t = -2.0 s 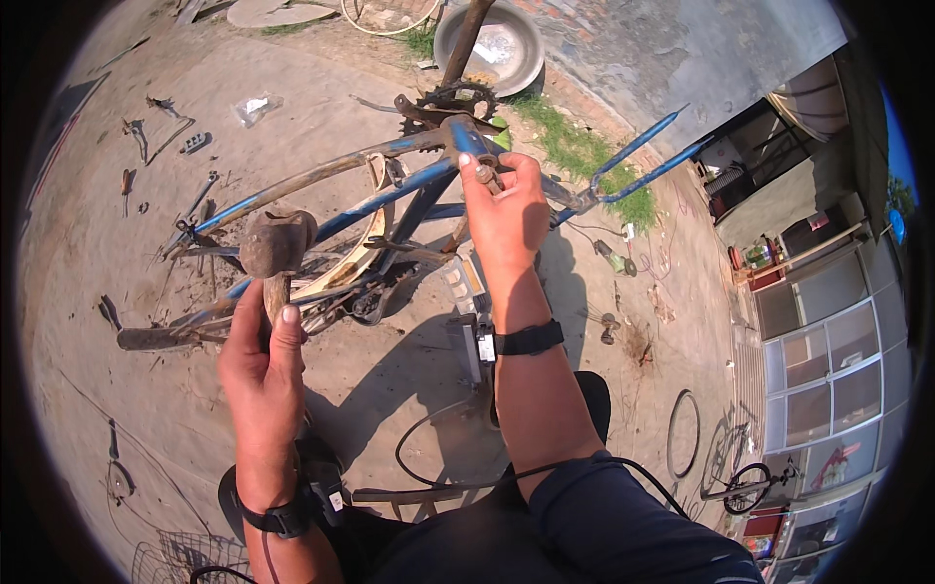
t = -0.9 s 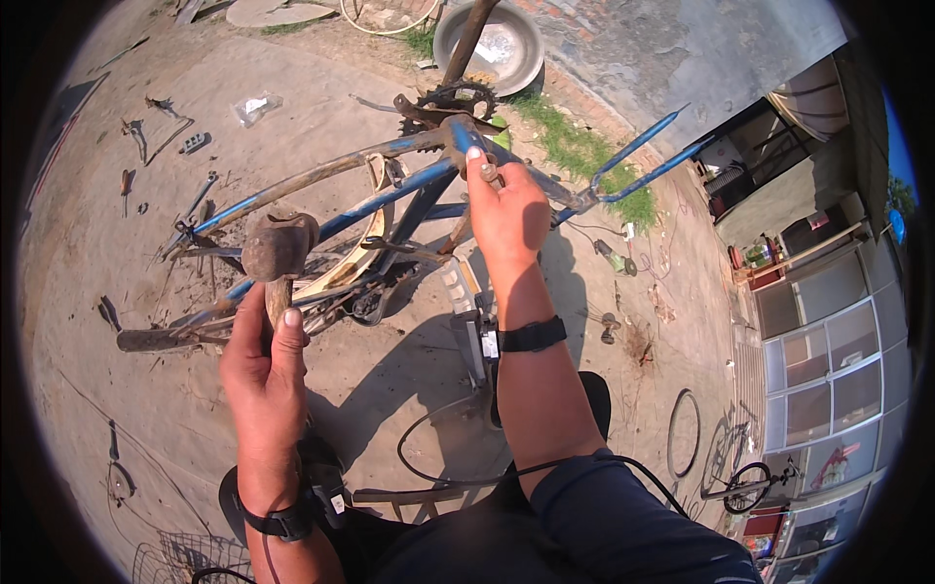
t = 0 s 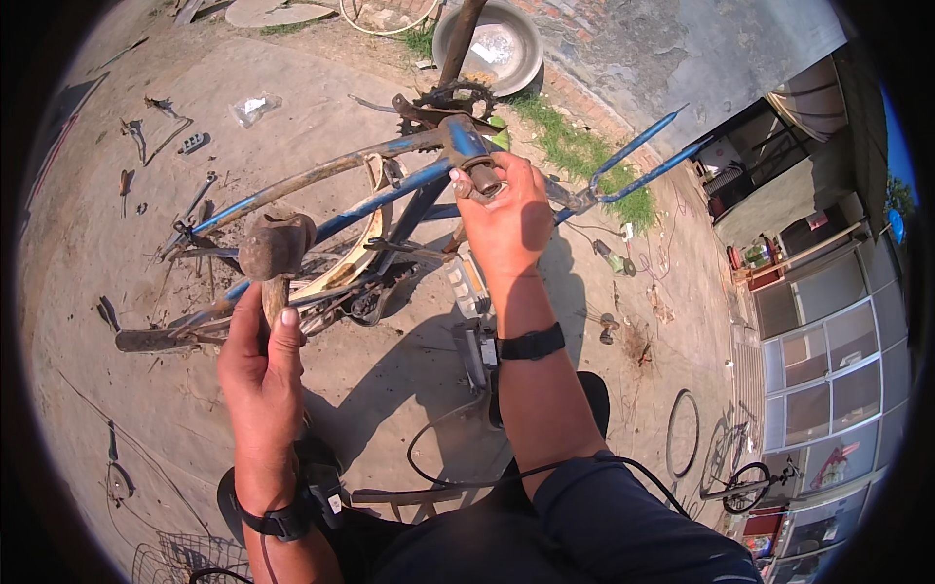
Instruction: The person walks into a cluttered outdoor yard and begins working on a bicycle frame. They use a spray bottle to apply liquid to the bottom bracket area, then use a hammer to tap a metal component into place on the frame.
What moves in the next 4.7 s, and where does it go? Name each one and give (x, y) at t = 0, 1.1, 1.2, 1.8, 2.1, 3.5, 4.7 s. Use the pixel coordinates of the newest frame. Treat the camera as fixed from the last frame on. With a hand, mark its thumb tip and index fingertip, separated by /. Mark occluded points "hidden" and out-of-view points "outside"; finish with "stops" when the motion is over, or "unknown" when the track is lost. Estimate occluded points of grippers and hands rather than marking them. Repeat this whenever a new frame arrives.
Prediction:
rusty hammer with wooden handle: (275, 264) (277, 263) (275, 263) (278, 265) (279, 265) hidden (476, 298)
rusty bolt punch with hex nut: (465, 188) (485, 177) (465, 188) (458, 190) (462, 194) (508, 283) (460, 297)
bottom bracket lock ring: (476, 165) (479, 163) (478, 164) (477, 163) (480, 165) (442, 169) (436, 171)
rusty crank arm with pedal: (459, 238) (459, 238) (459, 238) (459, 238) (459, 238) (459, 238) (438, 231)
left hand: (287, 311)/(269, 278) (289, 313)/(271, 279) (288, 314)/(269, 279) (289, 313)/(268, 278) (293, 314)/(276, 282) (410, 180)/(411, 199) (412, 163)/(445, 180)
right hand: (457, 180)/(496, 159) (459, 174)/(503, 161) (454, 181)/(502, 157) (457, 182)/(498, 151) (462, 186)/(496, 151) (492, 273)/(480, 281) (444, 292)/(432, 285)

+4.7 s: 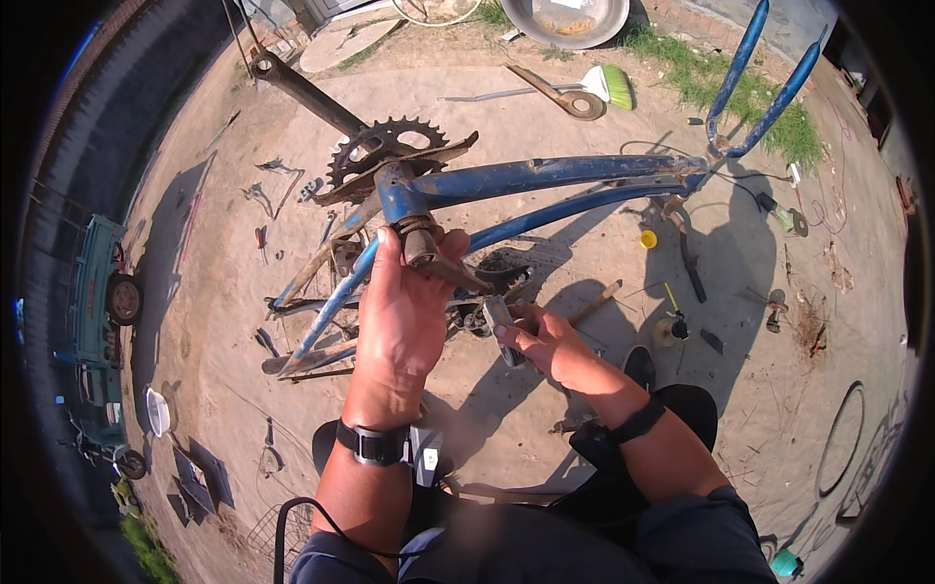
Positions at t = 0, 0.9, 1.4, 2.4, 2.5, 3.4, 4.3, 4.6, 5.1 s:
rusty bolt punch with hex nut: (527, 327) (534, 316) (553, 283) (492, 211) stops
right hand: (496, 330)/(503, 312) (511, 333)/(513, 325) (518, 304)/(520, 285) (450, 223)/(447, 212) (450, 224)/(448, 211) (450, 223)/(444, 212) (456, 231)/(458, 217) (452, 235)/(457, 221) (454, 226)/(450, 211)

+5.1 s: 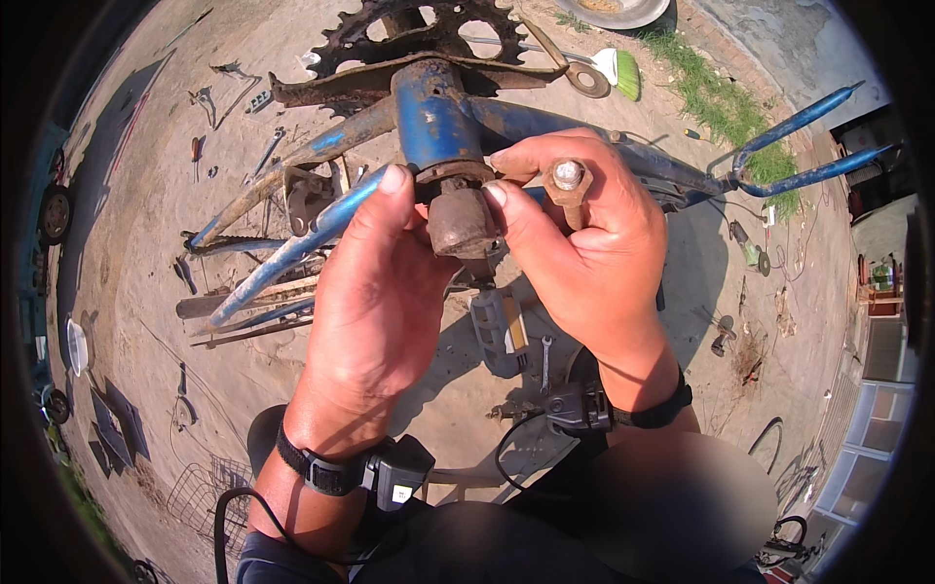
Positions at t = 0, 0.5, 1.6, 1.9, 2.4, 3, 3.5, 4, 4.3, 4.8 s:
left hand: (363, 170)/(457, 175) (372, 169)/(456, 169) (394, 163)/(470, 163) (369, 161)/(464, 163) (363, 171)/(457, 165) (382, 164)/(463, 164) (372, 169)/(457, 168) (388, 171)/(466, 166) (378, 186)/(456, 168) (386, 190)/(458, 169)

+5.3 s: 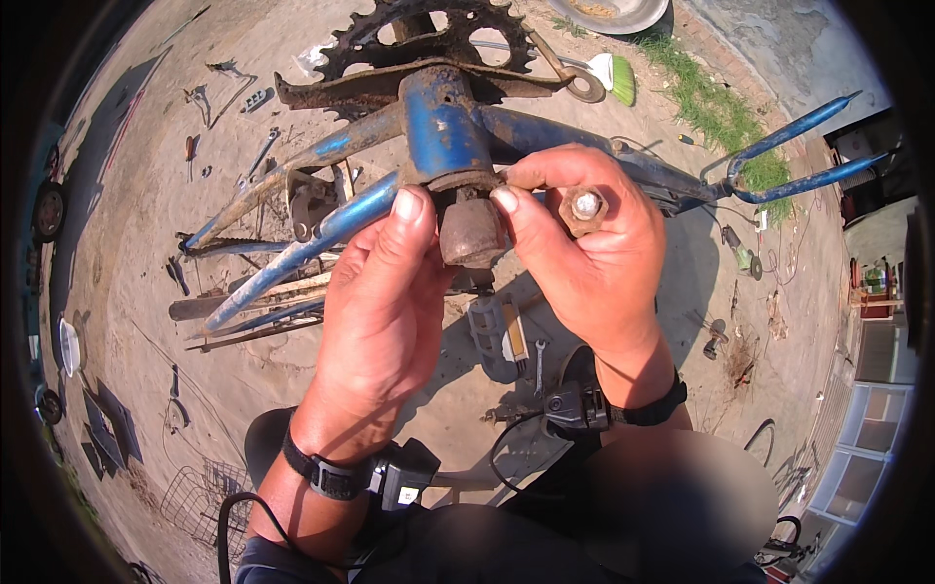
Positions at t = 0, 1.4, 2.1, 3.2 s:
rusty bolt punch with hex nut: (583, 212) (570, 211) (551, 206) (560, 214)
left hand: (391, 193)/(463, 171) (386, 186)/(460, 167) (387, 183)/(462, 183) (402, 171)/(475, 173)

